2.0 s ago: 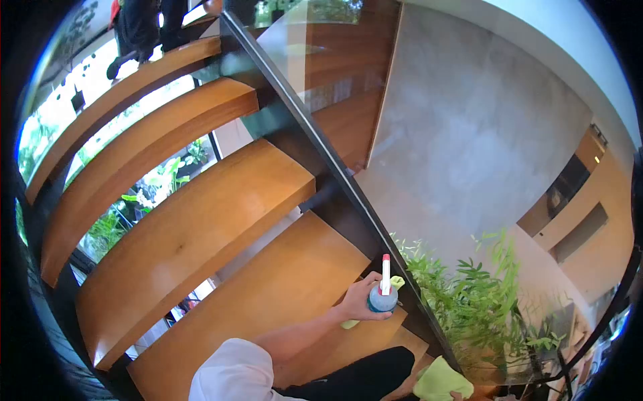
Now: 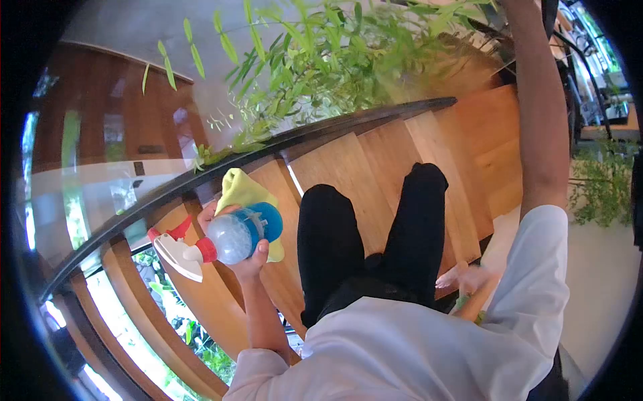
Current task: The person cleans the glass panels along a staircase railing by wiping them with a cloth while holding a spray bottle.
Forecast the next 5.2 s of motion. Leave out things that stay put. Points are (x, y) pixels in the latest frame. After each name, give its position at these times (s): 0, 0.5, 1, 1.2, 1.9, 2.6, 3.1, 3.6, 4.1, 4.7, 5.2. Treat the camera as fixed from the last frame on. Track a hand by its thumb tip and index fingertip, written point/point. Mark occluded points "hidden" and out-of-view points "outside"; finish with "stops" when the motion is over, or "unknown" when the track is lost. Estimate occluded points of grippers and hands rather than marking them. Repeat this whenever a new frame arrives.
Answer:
spray bottle with blue liquid: hidden (289, 173) (333, 190) (370, 206) (315, 224) (322, 227) (323, 224) (320, 218) (317, 221) (324, 219) (322, 222)
light green cloth: hidden outside outside outside outside (356, 130) (356, 132) (355, 133) (369, 127) (384, 122) (471, 52)
yellow cloth: hidden (297, 137) (289, 147) (325, 168) (303, 199) (317, 204) (321, 201) (321, 193) (316, 199) (323, 194) (326, 203)

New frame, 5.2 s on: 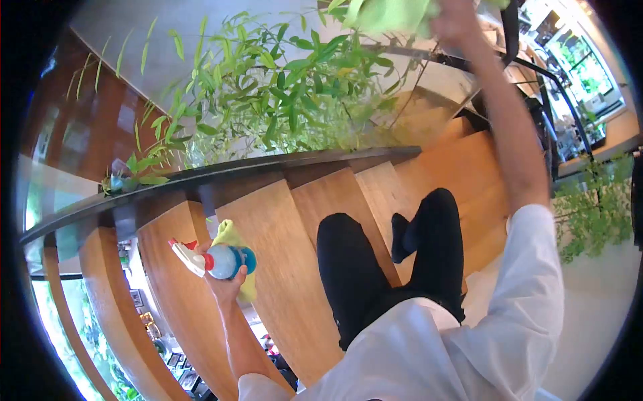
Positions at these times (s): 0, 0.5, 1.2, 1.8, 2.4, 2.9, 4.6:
spray bottle with blue liquid: (223, 261) (226, 257) (222, 260) (227, 254) (355, 207) (352, 208) (336, 201)
light green cloth: (394, 14) (391, 106) (472, 8) (366, 150) (461, 57) (512, 5) (434, 134)
yellow cloth: (230, 238) (242, 232) (231, 235) (245, 233) (355, 187) (343, 185) (339, 183)
left hand: (245, 267)/(211, 244) (250, 260)/(220, 240) (245, 265)/(209, 244) (251, 258)/(224, 240) (368, 215)/(347, 197) (360, 217)/(345, 193) (353, 203)/(321, 189)
right hand: outside (364, 116)/(364, 99) (459, 7)/outside (382, 149)/(368, 140) (444, 72)/(448, 54) (481, 14)/(487, 3) (410, 127)/(410, 114)

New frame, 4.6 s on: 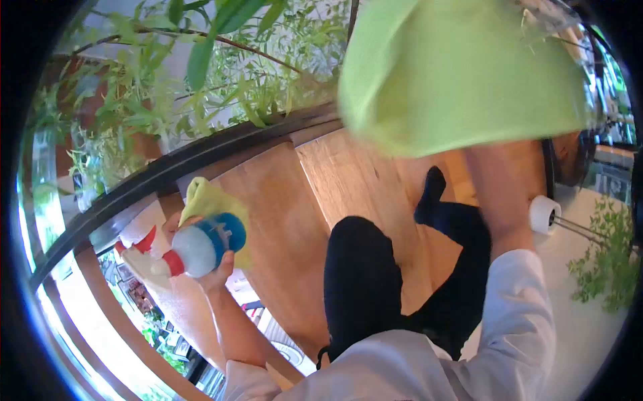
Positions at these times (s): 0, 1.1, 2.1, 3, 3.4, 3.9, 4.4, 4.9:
spray bottle with blue liquid: (198, 249) (195, 248) hidden (194, 242) (199, 245) (200, 245) (198, 250) (234, 235)
light green cloth: (457, 80) (545, 30) hidden hidden (504, 69) (455, 83) (436, 97) (420, 108)
yellow cloth: (211, 203) (217, 208) hidden (225, 212) (227, 209) (230, 210) (229, 214) (274, 208)
right hand: (400, 56)/(401, 28) (460, 4)/outside unknown

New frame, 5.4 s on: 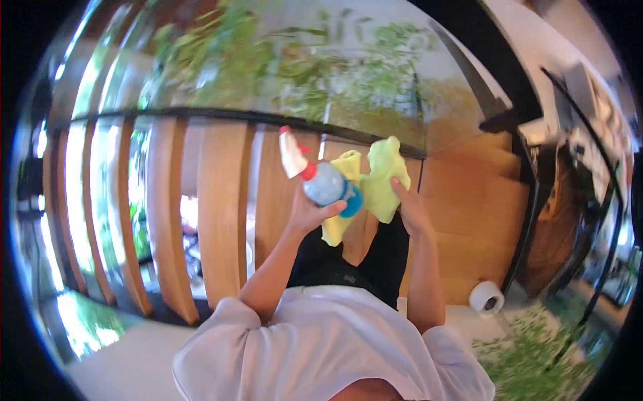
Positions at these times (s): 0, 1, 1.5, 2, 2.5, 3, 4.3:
spray bottle with blue liquid: (325, 184) (102, 183) (45, 166) hidden hidden hidden hidden
light green cloth: (385, 178) (98, 188) (51, 186) hidden hidden hidden hidden
yellow cloth: (342, 195) (91, 267) hidden hidden hidden hidden hidden
left hand: (342, 203)/(323, 168) (91, 268)/(74, 219) unknown
right hand: (399, 175)/(386, 177) (94, 219)/(119, 180) (35, 197)/(61, 163) unknown

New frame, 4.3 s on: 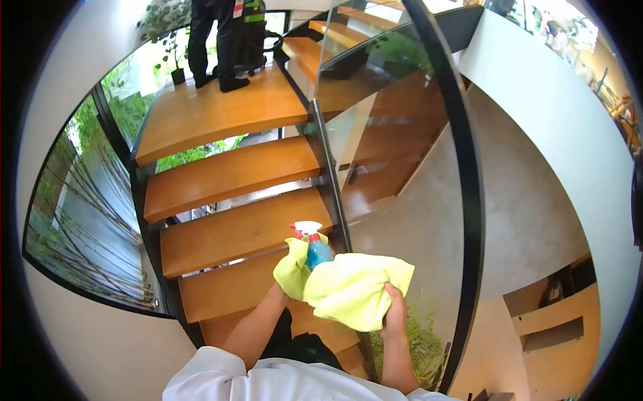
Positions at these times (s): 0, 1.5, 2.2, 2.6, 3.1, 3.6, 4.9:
spray bottle with blue liquid: (318, 253) (279, 132) (277, 123) (276, 122) (277, 125) (279, 121) (281, 129)
light green cloth: (292, 269) (266, 135) (266, 121) (266, 120) (267, 124) (270, 119) (272, 126)
yellow cloth: (357, 289) (332, 189) (329, 155) (338, 9) outside hidden (350, 63)
left hand: (303, 241)/(323, 243) (273, 117)/(284, 123) (285, 109)/(286, 116) (282, 110)/(280, 119) (283, 114)/(283, 121) (283, 111)/(287, 118) (281, 118)/(287, 125)
right hand: (387, 286)/(375, 277) (345, 197)/(343, 190) (323, 154)/(342, 157) (345, 31)/(332, 11) (332, 9)/outside outside (343, 71)/(350, 59)

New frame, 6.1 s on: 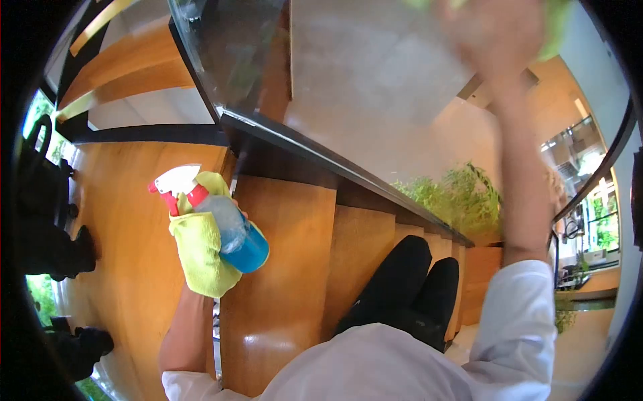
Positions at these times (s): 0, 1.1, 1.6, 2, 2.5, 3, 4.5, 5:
spray bottle with blue liquid: (227, 230) hidden (233, 246) (230, 236) (289, 231) (248, 249) (366, 235) (374, 242)
light green cloth: (201, 251) hidden (202, 266) (200, 260) (272, 265) (220, 276) (363, 254) (365, 255)
yellow cloth: (548, 25) hidden (370, 168) hidden (419, 185) (521, 118) (595, 137) hidden

